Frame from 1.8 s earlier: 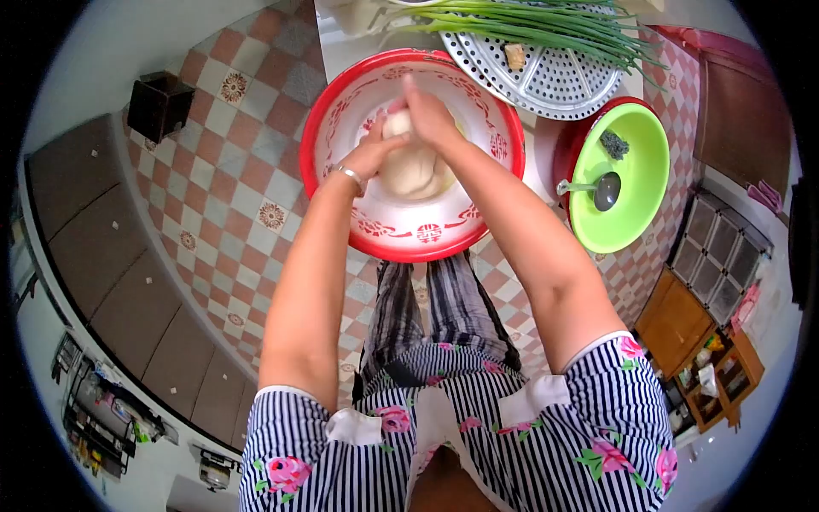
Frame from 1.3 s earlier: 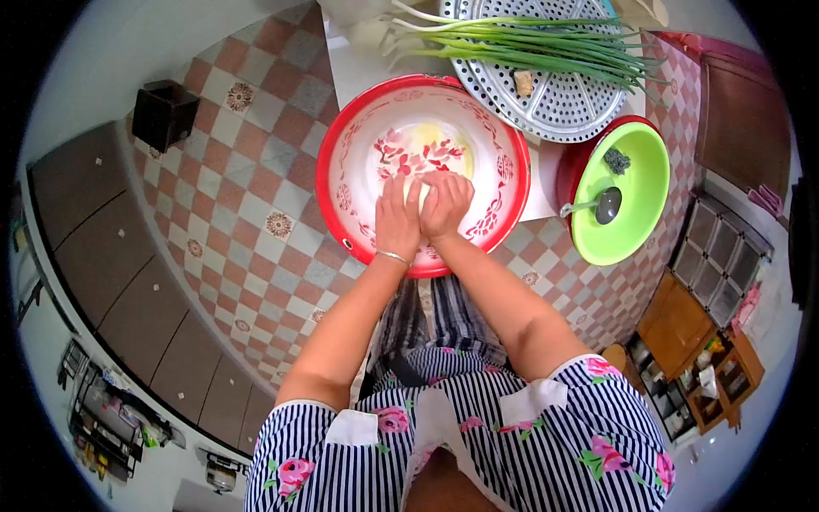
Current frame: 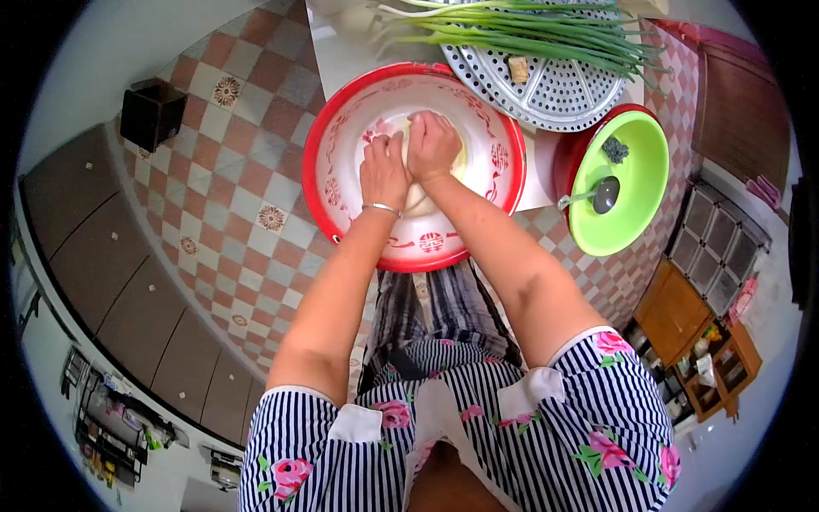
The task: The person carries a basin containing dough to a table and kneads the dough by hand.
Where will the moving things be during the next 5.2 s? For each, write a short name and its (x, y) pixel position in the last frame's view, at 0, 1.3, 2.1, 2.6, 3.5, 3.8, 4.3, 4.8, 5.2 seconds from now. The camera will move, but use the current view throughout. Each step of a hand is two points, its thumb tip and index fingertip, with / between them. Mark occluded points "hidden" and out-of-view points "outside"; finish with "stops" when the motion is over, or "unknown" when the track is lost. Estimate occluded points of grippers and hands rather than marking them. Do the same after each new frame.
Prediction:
ball of pale dough: (415, 172) (423, 189) (418, 184) (418, 150) (415, 153) (408, 152) (420, 199) (416, 154) (406, 157)
left hand: (407, 166)/(398, 134) (422, 194)/(408, 156) (416, 190)/(421, 169) (401, 125)/(396, 105) (400, 150)/(395, 124) (393, 125)/(386, 118) (416, 211)/(411, 175) (404, 160)/(388, 128) (399, 153)/(377, 121)
right hand: (416, 118)/(416, 124) (412, 143)/(410, 148) (423, 174)/(423, 165) (406, 96)/(411, 102) (408, 120)/(410, 116) (389, 91)/(396, 97) (430, 175)/(430, 174) (403, 113)/(409, 115) (407, 108)/(418, 99)

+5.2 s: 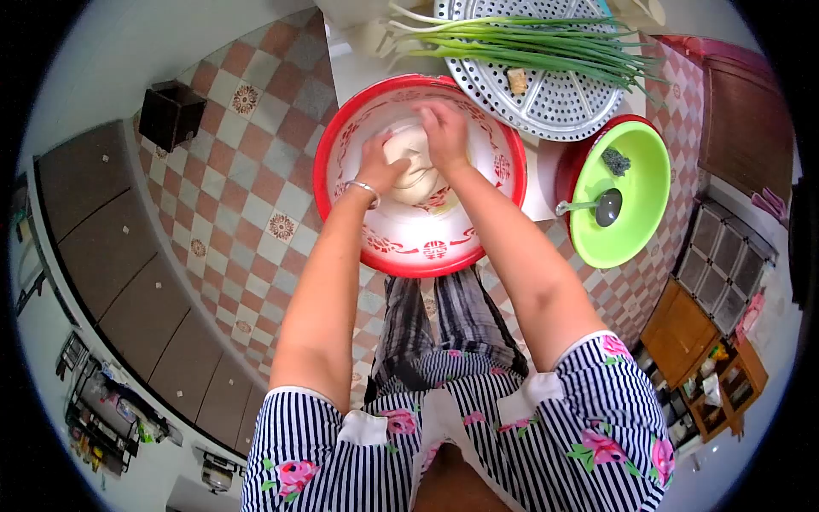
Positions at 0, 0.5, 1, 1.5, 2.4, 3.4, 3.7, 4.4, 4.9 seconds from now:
ball of pale dough: (411, 165) (418, 175) (420, 194) (420, 159) (425, 165) (421, 185) (426, 166) (435, 208) (432, 176)
left hand: (405, 162)/(385, 131) (412, 162)/(401, 140) (421, 204)/(416, 184) (408, 145)/(397, 118) (412, 155)/(407, 132) (417, 199)/(416, 168) (415, 165)/(409, 136) (434, 225)/(422, 184) (426, 187)/(415, 159)
right hand: (412, 117)/(422, 110) (423, 178)/(422, 145) (431, 182)/(427, 174) (418, 113)/(417, 118) (415, 128)/(419, 125) (434, 169)/(435, 162) (419, 131)/(423, 129) (440, 172)/(442, 174) (427, 152)/(430, 147)

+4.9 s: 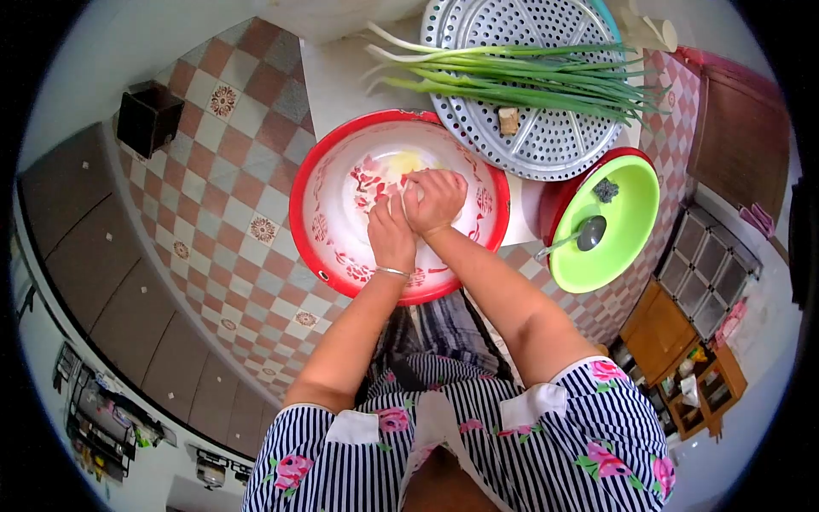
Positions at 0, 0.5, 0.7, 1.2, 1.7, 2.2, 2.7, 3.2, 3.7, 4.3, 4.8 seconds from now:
ball of pale dough: (413, 210) (411, 209) (418, 202) (383, 229) (394, 242) (397, 200) (399, 248) (389, 207) (396, 208) (388, 219) (392, 206)
left hand: (407, 218)/(396, 192) (410, 201)/(386, 173) (407, 215)/(383, 179) (372, 205)/(358, 177) (395, 244)/(396, 232) (391, 186)/(383, 156) (399, 265)/(396, 230) (381, 202)/(383, 177) (394, 196)/(378, 169) (380, 219)/(377, 196) (388, 190)/(363, 164)
right hand: (409, 187)/(412, 181) (399, 156)/(403, 144) (435, 202)/(465, 192) (391, 222)/(389, 203) (414, 225)/(406, 220) (400, 147)/(399, 154) (414, 221)/(409, 224) (397, 175)/(396, 178) (386, 150)/(391, 164) (393, 197)/(393, 192) (367, 149)/(380, 146)

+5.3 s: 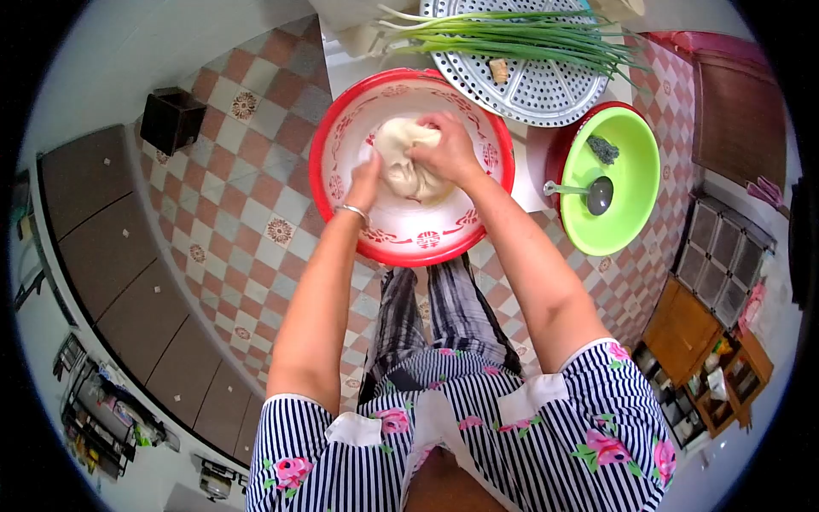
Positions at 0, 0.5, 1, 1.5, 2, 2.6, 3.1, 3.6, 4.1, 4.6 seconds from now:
ball of pale dough: (409, 160) (412, 185) (410, 146) (407, 156) (407, 165) (408, 156) (409, 183) (415, 148) (415, 158) (416, 178)
left hand: (379, 151)/(374, 156) (416, 208)/(405, 178) (398, 149)/(391, 121) (410, 172)/(388, 137) (398, 171)/(398, 143) (398, 139)/(392, 117) (408, 192)/(407, 167) (399, 148)/(389, 123) (395, 159)/(382, 139) (416, 196)/(398, 154)
right hand: (413, 154)/(425, 128) (428, 169)/(422, 166) (417, 117)/(415, 117) (421, 120)/(418, 134) (415, 146)/(413, 141) (396, 100)/(403, 114) (416, 169)/(418, 164) (390, 108)/(399, 112) (422, 144)/(440, 132) (419, 157)/(411, 151)

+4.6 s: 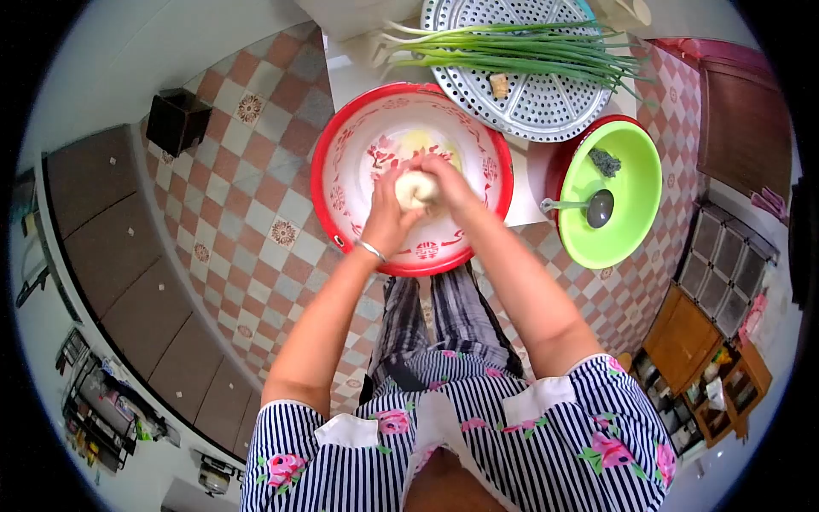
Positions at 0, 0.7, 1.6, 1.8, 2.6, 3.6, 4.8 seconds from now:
ball of pale dough: (416, 192) (409, 167) (404, 181) (406, 171) (411, 213) (411, 175) (407, 164)
left hand: (416, 209)/(399, 167) (392, 153)/(384, 129) (402, 192)/(403, 166) (399, 170)/(401, 146) (409, 225)/(406, 196) (403, 170)/(387, 145) (398, 163)/(396, 137)
right hand: (419, 171)/(412, 165) (410, 129)/(407, 129) (410, 170)/(412, 164) (408, 146)/(408, 145) (417, 195)/(418, 192) (436, 149)/(455, 141) (406, 132)/(407, 138)

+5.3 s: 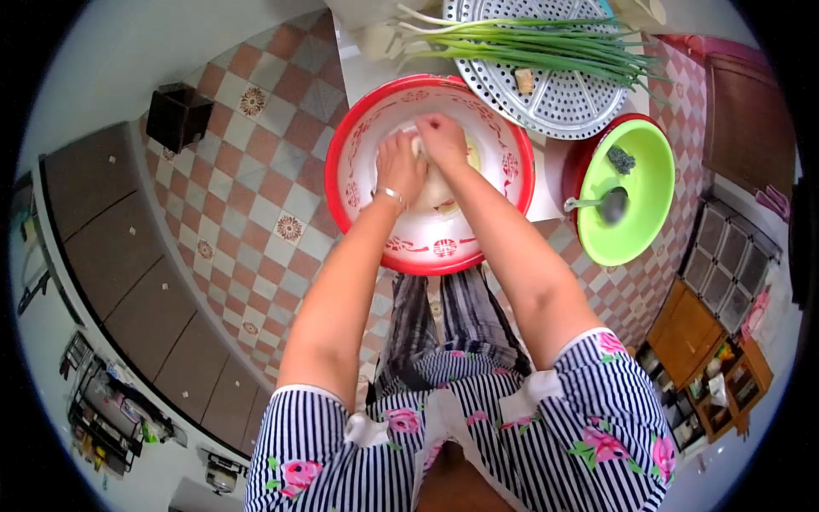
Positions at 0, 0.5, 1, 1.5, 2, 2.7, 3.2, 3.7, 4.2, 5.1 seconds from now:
ball of pale dough: (429, 174) (419, 196) (427, 171) (431, 171) (429, 208) (423, 169) (426, 206) (420, 180) (429, 180) (432, 163)
left hand: (419, 161)/(413, 136) (417, 210)/(422, 183) (407, 156)/(404, 133) (418, 182)/(399, 162) (430, 225)/(425, 186) (409, 154)/(406, 132) (429, 224)/(417, 186) (414, 189)/(406, 155) (417, 183)/(400, 148) (429, 203)/(412, 147)
right hand: (426, 121)/(424, 128) (433, 182)/(430, 174) (414, 118)/(418, 124) (441, 159)/(456, 136) (436, 184)/(435, 187) (411, 125)/(417, 127) (435, 173)/(437, 179) (419, 155)/(421, 153) (412, 143)/(417, 144) (429, 198)/(453, 134)

